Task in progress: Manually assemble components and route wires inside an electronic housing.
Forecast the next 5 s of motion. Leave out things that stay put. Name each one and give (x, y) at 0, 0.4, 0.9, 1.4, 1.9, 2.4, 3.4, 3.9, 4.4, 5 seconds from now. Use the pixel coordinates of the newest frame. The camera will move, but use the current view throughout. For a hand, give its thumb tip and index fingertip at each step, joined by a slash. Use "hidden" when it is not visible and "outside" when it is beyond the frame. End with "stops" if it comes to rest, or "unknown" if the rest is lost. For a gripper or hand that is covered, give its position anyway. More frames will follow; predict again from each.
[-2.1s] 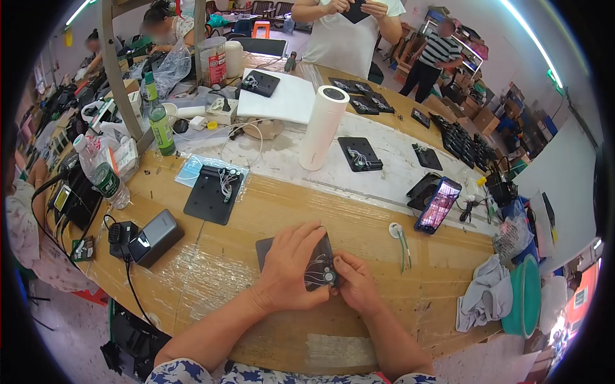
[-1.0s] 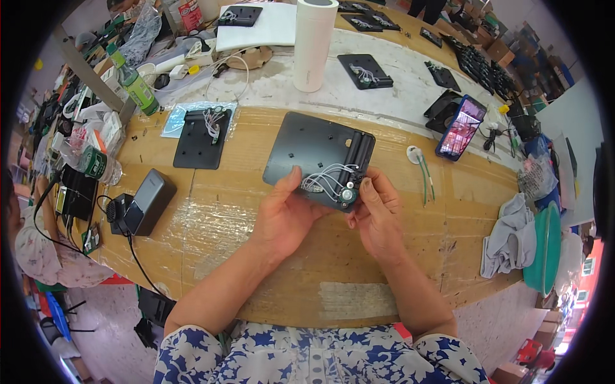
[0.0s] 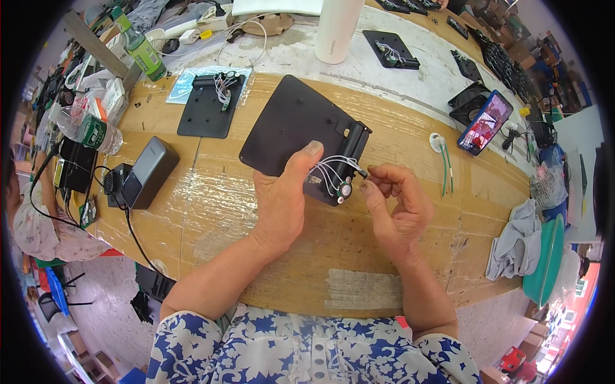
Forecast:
black plastic housing with white wires: (305, 139) (307, 139) (311, 143) (314, 135) (319, 139) (322, 142) (333, 159) (314, 138) (321, 135) (317, 140)
left hand: (314, 145)/(315, 135) (324, 146)/(324, 136) (309, 140)/(312, 130) (315, 152)/(314, 134) (304, 145)/(320, 144) (308, 150)/(327, 140) (302, 136)/(337, 151) (322, 161)/(323, 143) (352, 185)/(342, 150) (361, 190)/(351, 156)
right hand: (370, 185)/(375, 173) (371, 182)/(377, 173) (368, 183)/(373, 178) (371, 186)/(374, 180) (370, 184)/(374, 181) (374, 190)/(368, 182) (364, 194)/(365, 191) (368, 192)/(364, 178) (376, 184)/(377, 170) (375, 183)/(376, 166)

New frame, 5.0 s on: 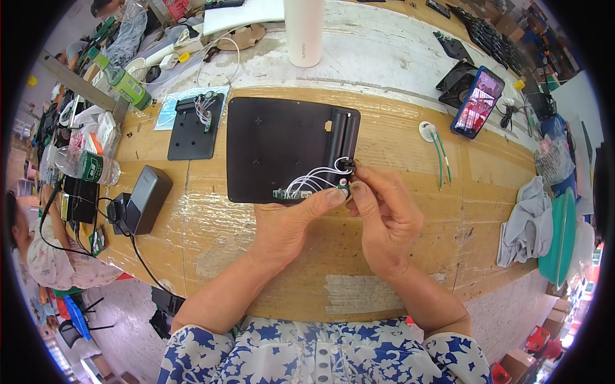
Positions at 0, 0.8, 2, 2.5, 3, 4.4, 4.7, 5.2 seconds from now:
black plastic housing with white wires: (292, 151) (296, 158) (297, 167) (296, 157) (304, 155) (298, 160) stops
left hand: (342, 196)/(328, 163) (346, 209)/(332, 173) (343, 206)/(337, 182) (341, 204)/(336, 179) (328, 184)/(329, 165) (346, 209)/(337, 163) stops
right hand: (358, 187)/(357, 168) (366, 182)/(364, 182) (366, 188)/(368, 186) (362, 186)/(362, 186) (360, 189)/(363, 181) (371, 187)/(375, 175) (371, 189)/(373, 180) (375, 186)/(375, 181)

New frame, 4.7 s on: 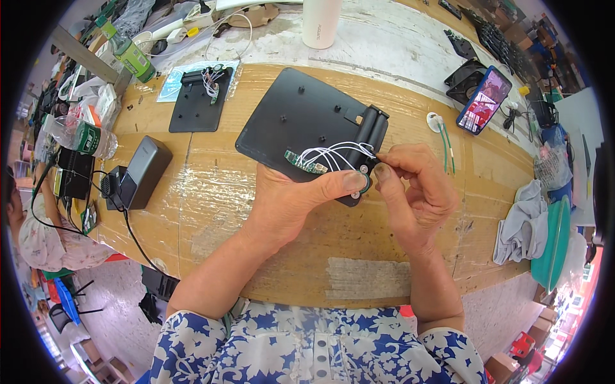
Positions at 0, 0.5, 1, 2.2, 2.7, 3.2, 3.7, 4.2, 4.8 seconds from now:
black plastic housing with white wires: (312, 132) (311, 132) (307, 128) (308, 142) (307, 149) (329, 169) (337, 178) (314, 121) (335, 146)
left hand: (359, 184)/(350, 138) (362, 184)/(349, 137) (362, 187)/(349, 146) (356, 184)/(351, 161) (356, 183)/(353, 161) (360, 197)/(356, 160) (353, 196)/(353, 164) (350, 174)/(343, 147) (319, 142)/(347, 148)
right hand: (382, 169)/(387, 159) (386, 166)/(389, 160) (383, 168)/(381, 163) (383, 165)/(380, 159) (380, 168)/(376, 167) (388, 167)/(383, 164) (388, 172)/(381, 164) (382, 165)/(378, 168) (386, 168)/(388, 158)

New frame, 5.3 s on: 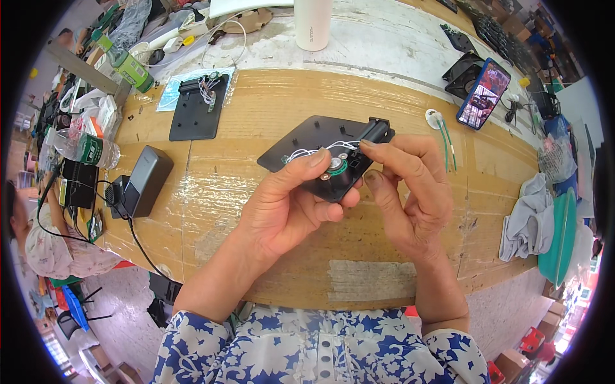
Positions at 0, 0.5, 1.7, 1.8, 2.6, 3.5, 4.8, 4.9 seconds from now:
black plastic housing with white wires: (325, 153) (321, 160) (330, 146) (332, 145) (338, 202) (331, 204) (327, 205) (325, 203)
left hand: (308, 143)/(339, 151) (317, 150)/(341, 167) (303, 139)/(336, 154) (303, 139)/(336, 154) (288, 121)/(310, 133) (330, 177)/(328, 156) (343, 175)/(340, 162) (345, 182)/(339, 165)
right hand: (377, 175)/(374, 146) (375, 179)/(372, 164) (382, 151)/(368, 161) (382, 151)/(368, 162) (402, 152)/(394, 169) (397, 158)/(385, 145) (376, 163)/(365, 155) (378, 168)/(368, 158)

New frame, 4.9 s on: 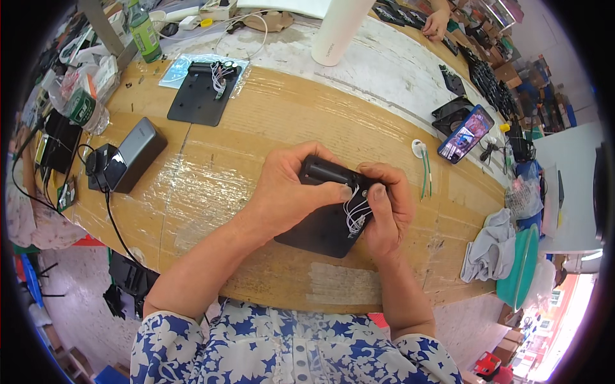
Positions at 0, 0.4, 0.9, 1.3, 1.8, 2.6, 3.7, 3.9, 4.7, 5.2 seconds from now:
black plastic housing with white wires: (324, 207) (349, 208) (329, 231) (329, 226) (326, 229) (326, 230) (345, 217) (342, 218) (340, 217) (325, 220)
left hand: (346, 191)/(342, 175) (344, 218)/(344, 197) (349, 195)/(344, 184) (345, 191)/(344, 185) (341, 198)/(343, 187) (337, 203)/(338, 197) (342, 224)/(347, 206) (340, 224)/(343, 208) (346, 203)/(340, 190) (344, 185)/(340, 179)
right hand: (376, 183)/(367, 173) (386, 227)/(394, 190) (385, 182)/(365, 180) (378, 173)/(356, 174) (372, 185)/(358, 183) (379, 203)/(350, 196) (369, 225)/(366, 207) (361, 225)/(364, 209) (360, 195)/(362, 193) (362, 175)/(356, 164)

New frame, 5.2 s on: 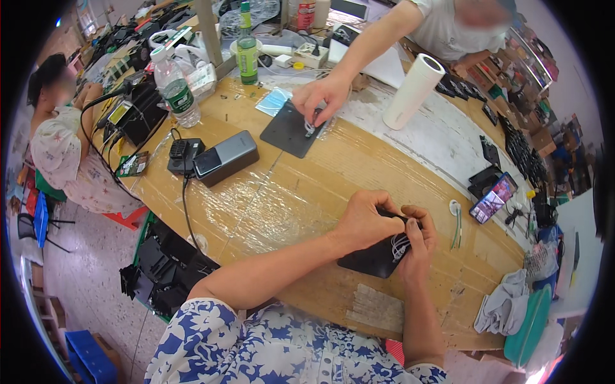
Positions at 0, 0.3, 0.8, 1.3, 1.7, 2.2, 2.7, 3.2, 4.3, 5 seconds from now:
black plastic housing with white wires: (377, 248) (377, 245) (379, 240) (378, 240) (380, 242) (382, 240) (384, 244) (386, 255) (387, 249) (401, 258)
left hand: (397, 222)/(394, 218) (394, 218)/(389, 215) (385, 214)/(384, 213) (379, 211)/(378, 210) (381, 212)/(381, 210) (384, 212)/(384, 209) (382, 211)/(383, 210) (396, 239)/(397, 230) (396, 239)/(395, 231) (401, 261)/(404, 251)
right hand: (411, 217)/(407, 208) (411, 216)/(404, 207) (449, 205)/(455, 190) (526, 153)/(523, 144) (456, 107)/(454, 107) (541, 159)/(537, 163) (524, 177)/(518, 183) (409, 242)/(408, 229) (406, 247)/(408, 235) (416, 266)/(426, 251)

